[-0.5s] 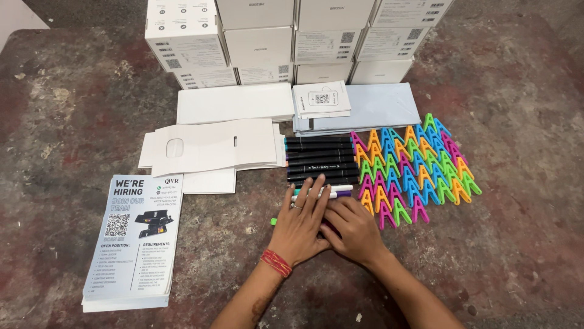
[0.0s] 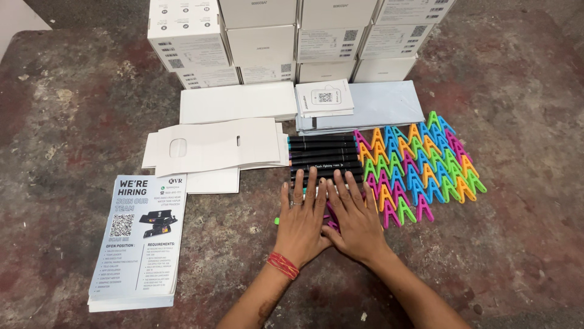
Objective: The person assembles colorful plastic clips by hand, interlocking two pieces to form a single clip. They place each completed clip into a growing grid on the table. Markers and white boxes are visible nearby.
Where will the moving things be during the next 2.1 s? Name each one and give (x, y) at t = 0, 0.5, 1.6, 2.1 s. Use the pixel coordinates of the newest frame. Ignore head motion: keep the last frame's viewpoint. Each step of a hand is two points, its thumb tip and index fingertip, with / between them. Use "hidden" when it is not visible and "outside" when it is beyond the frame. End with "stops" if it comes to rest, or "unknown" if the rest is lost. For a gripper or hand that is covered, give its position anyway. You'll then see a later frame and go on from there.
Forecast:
left hand: (336, 234)/(322, 178) (336, 266)/(317, 183) (348, 241)/(316, 179) (349, 239)/(315, 180)

